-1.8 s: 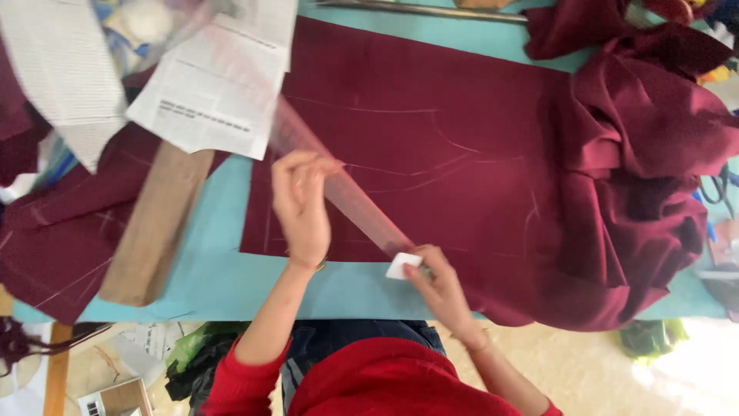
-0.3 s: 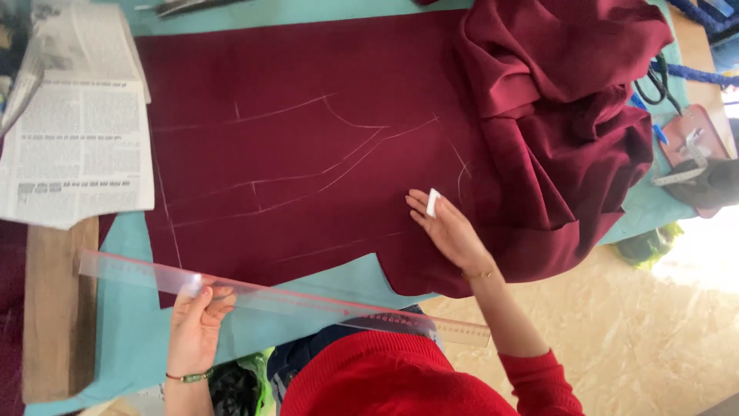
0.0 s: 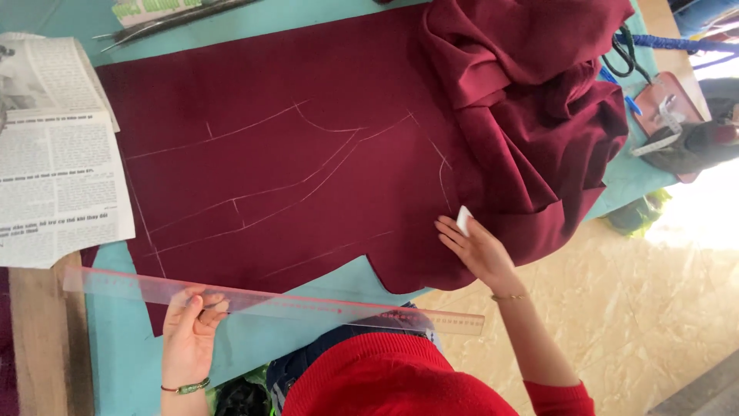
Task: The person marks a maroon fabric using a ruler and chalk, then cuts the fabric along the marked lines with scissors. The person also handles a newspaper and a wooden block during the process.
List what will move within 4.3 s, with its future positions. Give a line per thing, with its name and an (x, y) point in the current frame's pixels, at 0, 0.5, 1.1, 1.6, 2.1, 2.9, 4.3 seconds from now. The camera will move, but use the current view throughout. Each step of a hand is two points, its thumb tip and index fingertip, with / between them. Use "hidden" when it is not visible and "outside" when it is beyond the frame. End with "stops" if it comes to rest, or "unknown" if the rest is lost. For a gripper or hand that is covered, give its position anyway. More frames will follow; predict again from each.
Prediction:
long clear plastic ruler: (275, 304) (285, 288) (282, 283) (273, 287) (273, 284) (227, 318) (191, 334)
white square tailor's chalk: (464, 220) (490, 191) (458, 209) (451, 216) (403, 231) (347, 244) (270, 269)
left hand: (197, 300)/(202, 290) (200, 302)/(201, 293) (235, 304)/(232, 303) (232, 305)/(226, 302) (235, 300)/(228, 299) (180, 342)/(173, 338) (129, 369)/(123, 371)
right hand: (467, 219)/(458, 217) (495, 189)/(483, 188) (461, 211)/(463, 210) (456, 214)/(456, 213) (406, 231)/(410, 232) (349, 246)/(351, 242) (271, 272)/(278, 269)

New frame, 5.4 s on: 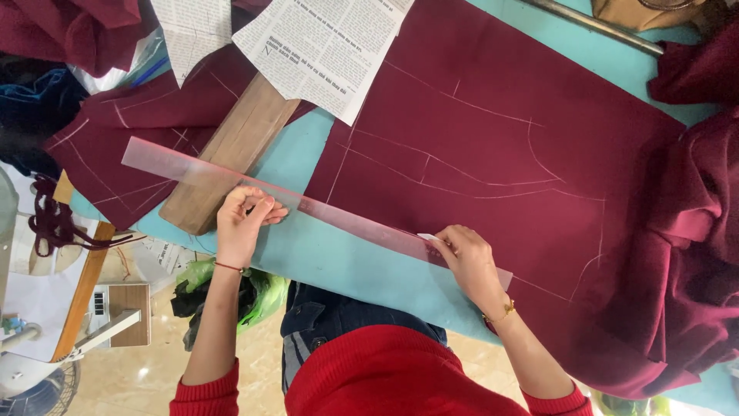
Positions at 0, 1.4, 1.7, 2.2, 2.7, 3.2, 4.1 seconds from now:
long clear plastic ruler: (321, 214) (334, 166) (407, 154) (424, 142) (424, 143) (421, 147) (425, 151)
white square tailor's chalk: (428, 237) (400, 287) (399, 226) (457, 175) (472, 95) (457, 108) (440, 178)
left hand: (271, 198)/(264, 196) (308, 135)/(305, 127) (409, 149)/(406, 143) (428, 144)/(423, 145) (425, 144)/(421, 145) (422, 144)/(417, 145) (426, 149)/(417, 149)
right hand: (433, 241)/(436, 245) (402, 287)/(417, 299) (396, 229)/(397, 237) (456, 180)/(459, 179) (471, 98)/(481, 83) (458, 114)/(463, 99) (442, 185)/(447, 168)

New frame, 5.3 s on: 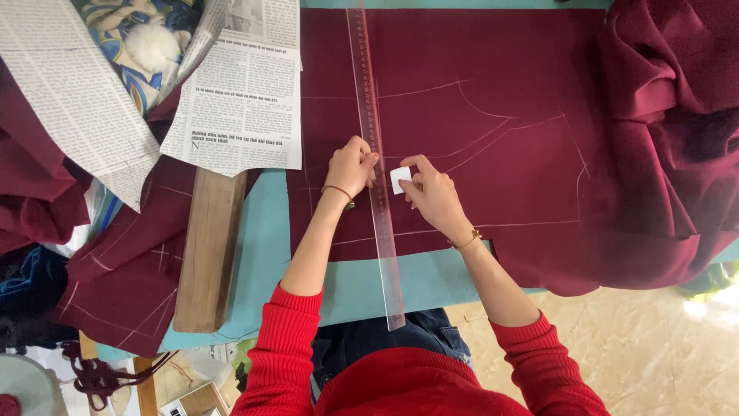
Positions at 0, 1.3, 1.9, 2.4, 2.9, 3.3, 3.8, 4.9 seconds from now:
long clear plastic ruler: (375, 162) (364, 147) (376, 237) (331, 229) (323, 221) (322, 213) (320, 206) (385, 210)
white square tailor's chalk: (401, 179) (437, 250) (500, 170) (457, 170) (443, 175) (420, 178) (360, 185) (474, 209)
left hand: (379, 157)/(373, 160) (374, 164)/(369, 166) (337, 263)/(336, 255) (304, 246)/(290, 238) (298, 230)/(289, 225) (295, 223)/(287, 219) (292, 213)/(287, 210) (265, 240)/(254, 233)
right hand: (405, 184)/(402, 168) (445, 249)/(441, 262) (504, 169)/(504, 173) (464, 171)/(463, 171) (450, 174)/(452, 176) (424, 179)/(430, 181) (366, 184)/(372, 187) (477, 208)/(483, 209)

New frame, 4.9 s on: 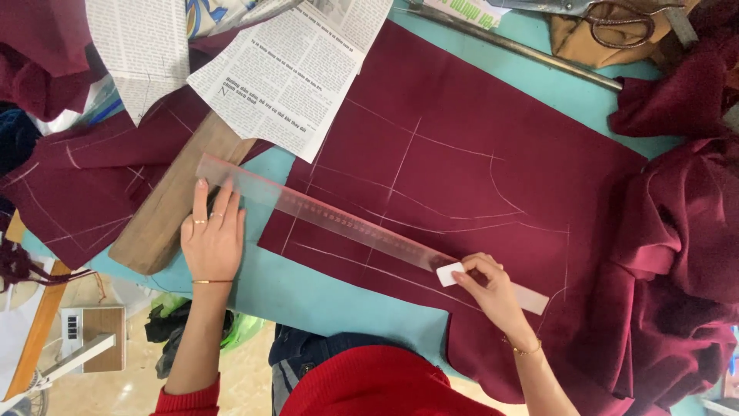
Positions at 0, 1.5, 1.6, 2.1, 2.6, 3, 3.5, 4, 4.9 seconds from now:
long clear plastic ruler: (369, 235) (404, 240) (402, 240) (399, 237) (395, 235) (399, 235) (404, 238) (415, 248) (395, 259)
white square tailor's chalk: (450, 274) (416, 231) (397, 218) (364, 206) (351, 177) (340, 154) (457, 273) (454, 272) (560, 197)
left hand: (244, 207)/(238, 195) (341, 207)/(282, 176) (342, 207)/(281, 175) (340, 206)/(280, 173) (336, 206)/(279, 172) (340, 206)/(280, 173) (341, 209)/(281, 174) (347, 210)/(288, 179) (339, 270)/(338, 255)
right hand: (453, 274)/(458, 278) (421, 235)/(424, 232) (401, 225)/(403, 216) (372, 213)/(362, 203) (313, 185)/(302, 177) (345, 163)/(344, 154) (460, 270)/(463, 271) (457, 268)/(460, 272) (562, 195)/(562, 199)

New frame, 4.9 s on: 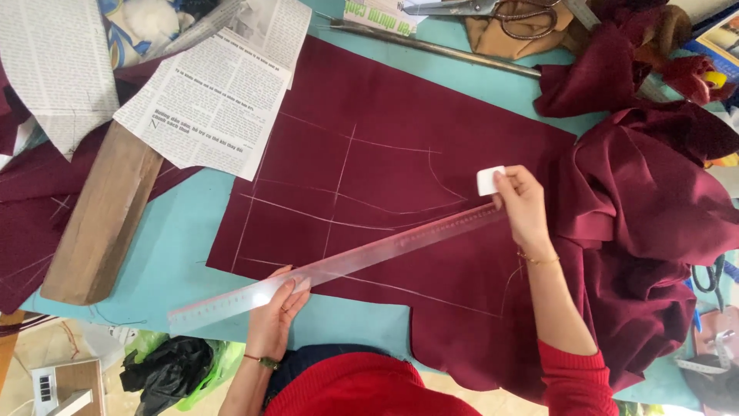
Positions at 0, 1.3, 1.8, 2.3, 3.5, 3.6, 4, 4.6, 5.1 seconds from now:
long clear plastic ruler: (346, 262) (345, 257) (343, 251) (344, 244) (351, 245) (354, 242) (346, 246) (344, 244) (348, 232)
white square tailor's chalk: (490, 180) (450, 214) (418, 223) (391, 226) (491, 198) (487, 192) (470, 195) (463, 201) (433, 207)
left hand: (290, 280)/(290, 266) (297, 273)/(291, 263) (295, 262)/(288, 252) (290, 250)/(286, 240) (301, 261)/(294, 253) (306, 260)/(299, 251) (303, 259)/(297, 252) (304, 255)/(296, 247) (301, 240)/(295, 233)
right hand: (491, 178)/(492, 182) (462, 209)/(469, 220) (425, 223)/(426, 223) (396, 229)/(396, 228) (488, 205)/(493, 198) (487, 198)/(493, 190) (474, 195)/(477, 201) (469, 198)/(478, 203) (438, 209)/(435, 207)

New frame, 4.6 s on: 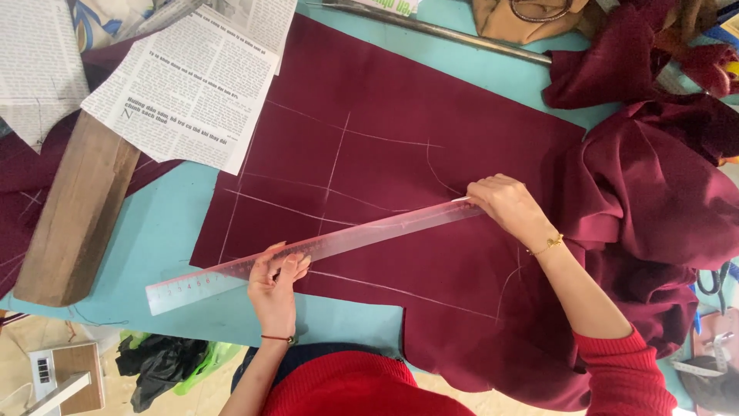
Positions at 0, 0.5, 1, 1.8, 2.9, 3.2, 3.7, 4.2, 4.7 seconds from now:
long clear plastic ruler: (335, 244) (340, 230) (337, 220) (300, 207) (305, 196) (307, 199) (343, 230) (357, 208) (350, 209)
white square tailor's chalk: (462, 200) (430, 205) (396, 208) (393, 206) (324, 185) (336, 149) (409, 246) (423, 217) (376, 196)
left hand: (292, 256)/(284, 246) (289, 239)/(283, 231) (288, 222)/(283, 218) (250, 198)/(235, 195) (255, 176)/(243, 175) (253, 183)/(241, 181) (265, 218)/(264, 224) (292, 223)/(267, 191) (295, 224)/(274, 190)
right hand: (468, 197)/(477, 202) (435, 208)/(432, 205) (399, 211)/(410, 215) (393, 210)/(401, 212) (323, 191)/(332, 193) (335, 162)/(342, 159) (410, 252)/(417, 248) (422, 223)/(431, 225) (378, 199)/(382, 193)

